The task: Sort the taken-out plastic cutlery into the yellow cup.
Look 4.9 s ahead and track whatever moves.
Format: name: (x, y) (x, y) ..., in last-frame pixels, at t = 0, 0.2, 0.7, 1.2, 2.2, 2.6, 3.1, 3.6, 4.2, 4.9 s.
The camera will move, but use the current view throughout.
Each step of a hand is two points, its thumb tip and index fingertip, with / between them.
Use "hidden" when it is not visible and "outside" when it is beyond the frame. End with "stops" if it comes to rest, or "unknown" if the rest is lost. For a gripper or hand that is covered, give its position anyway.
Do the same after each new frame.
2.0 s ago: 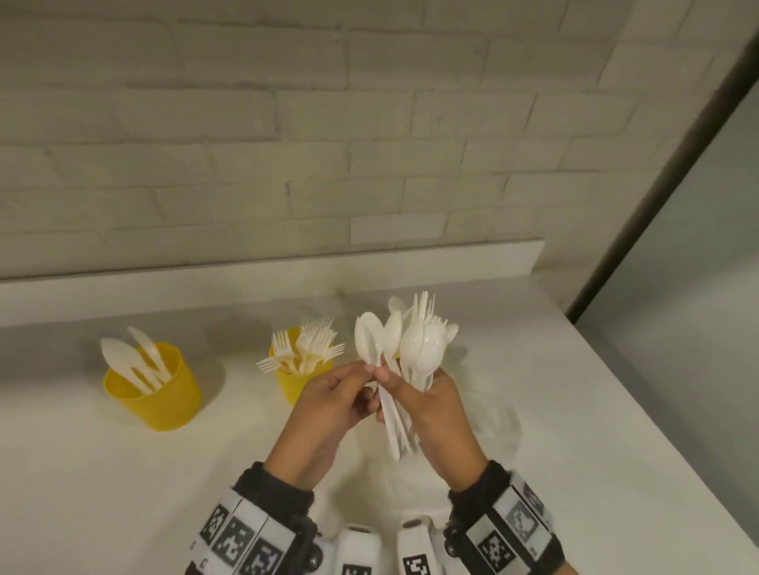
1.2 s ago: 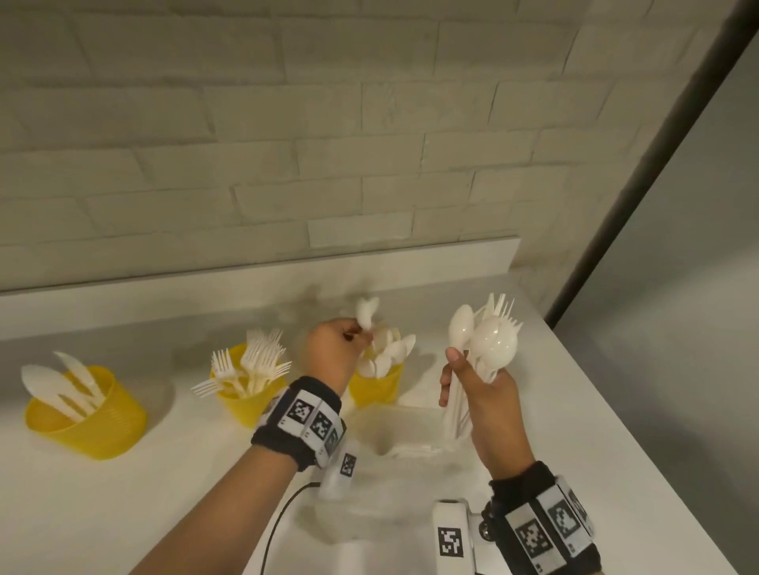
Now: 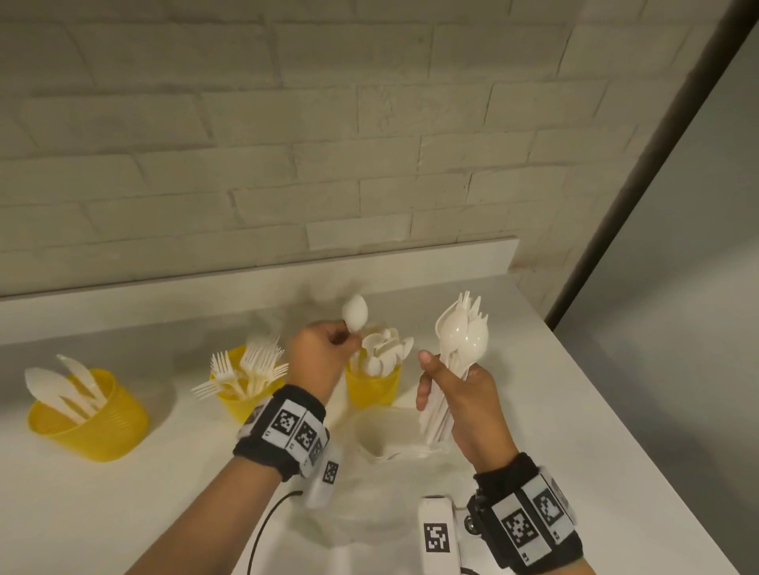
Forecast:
bunch of white plastic cutlery: (455, 356) (443, 356) (409, 358) (450, 372) (409, 365) (438, 363) (362, 343) (279, 376) (338, 376) (293, 387)
small bunch of white plastic forks: hidden hidden hidden hidden hidden hidden hidden (235, 372) (213, 350) hidden
left hand: (363, 331)/(359, 333) (363, 374)/(350, 346) (400, 369)/(399, 370) (343, 311)/(339, 309) (372, 342)/(374, 347) (363, 337)/(361, 336) (371, 377)/(365, 367) (250, 391)/(262, 392) (219, 349)/(221, 365) (272, 391)/(275, 403)
right hand: (424, 351)/(427, 376) (407, 361)/(414, 375) (368, 390)/(374, 375) (406, 381)/(434, 396) (361, 400)/(378, 384) (394, 386)/(420, 382) (348, 377)/(353, 357) (265, 438)/(257, 405) (306, 412)/(328, 404) (284, 402)/(257, 399)

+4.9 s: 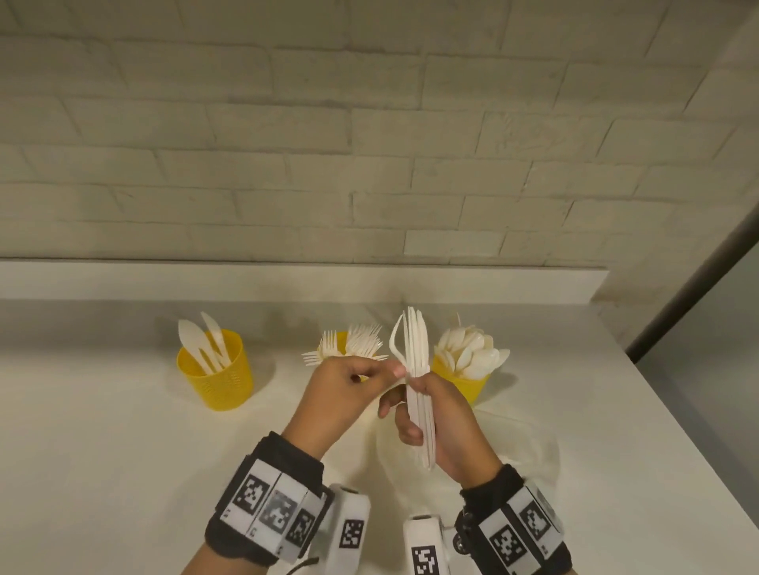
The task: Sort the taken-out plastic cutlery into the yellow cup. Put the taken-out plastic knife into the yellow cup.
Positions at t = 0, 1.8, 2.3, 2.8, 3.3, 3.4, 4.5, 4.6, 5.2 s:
clear plastic bag: (486, 456) (486, 456) (486, 456) (486, 456) (488, 506) (483, 505) (476, 506) stops
bunch of white plastic knives and forks: hidden hidden hidden (494, 460) (445, 488) (446, 490) (467, 503) (469, 502) (474, 495)

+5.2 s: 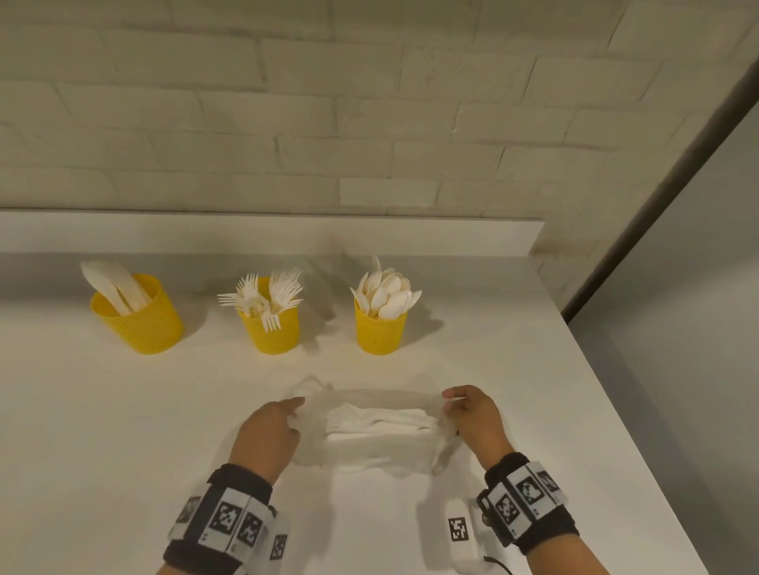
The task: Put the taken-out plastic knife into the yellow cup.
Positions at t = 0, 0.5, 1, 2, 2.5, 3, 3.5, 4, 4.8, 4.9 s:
clear plastic bag: (374, 429) (379, 425) (367, 432) (364, 432) (354, 426) (365, 431) (357, 411) stops
bunch of white plastic knives and forks: (377, 423) (377, 423) (356, 432) (386, 393) (380, 380) (413, 360) (440, 337) (376, 351) (357, 362) (342, 358)
small bunch of white plastic knives: hidden hidden hidden hidden hidden hidden hidden hidden (316, 359) (290, 354)
left hand: (294, 426)/(305, 395) (305, 425)/(325, 412) (321, 479)/(323, 392) (337, 427)/(332, 386) (304, 383)/(306, 364) (302, 414)/(342, 403) (311, 400)/(309, 420) (377, 357)/(367, 350) (321, 356)/(331, 354) (297, 351)/(307, 348)
right hand: (456, 409)/(443, 397) (451, 408)/(439, 402) (379, 458)/(371, 401) (396, 436)/(392, 394) (385, 422)/(387, 385) (384, 389)/(380, 380) (402, 351)/(411, 346) (343, 391)/(348, 352) (337, 361)/(331, 343) (322, 362)/(317, 349)

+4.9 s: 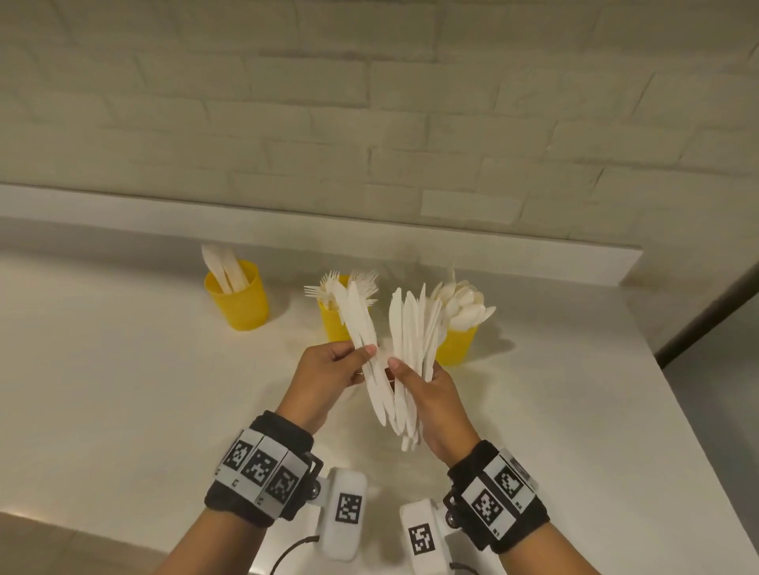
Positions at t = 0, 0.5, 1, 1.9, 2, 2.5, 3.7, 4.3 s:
bunch of white plastic knives and forks: (412, 359) (325, 303) (284, 290) (250, 296) (248, 295) (261, 291) (268, 295) (285, 291)
small bunch of white plastic knives: (365, 346) (183, 226) (199, 240) hidden hidden hidden hidden hidden
left hand: (371, 345)/(380, 344) (195, 232)/(203, 236) (232, 257)/(234, 257) (230, 291)/(241, 291) (229, 290)/(241, 291) (236, 282)/(242, 287) (212, 241)/(209, 239) (254, 271)/(249, 274)
right hand: (393, 359)/(388, 346) (303, 301)/(306, 299) (255, 295)/(267, 299) (224, 298)/(236, 291) (222, 297)/(235, 287) (236, 298)/(244, 283) (237, 309)/(248, 315) (259, 307)/(264, 304)

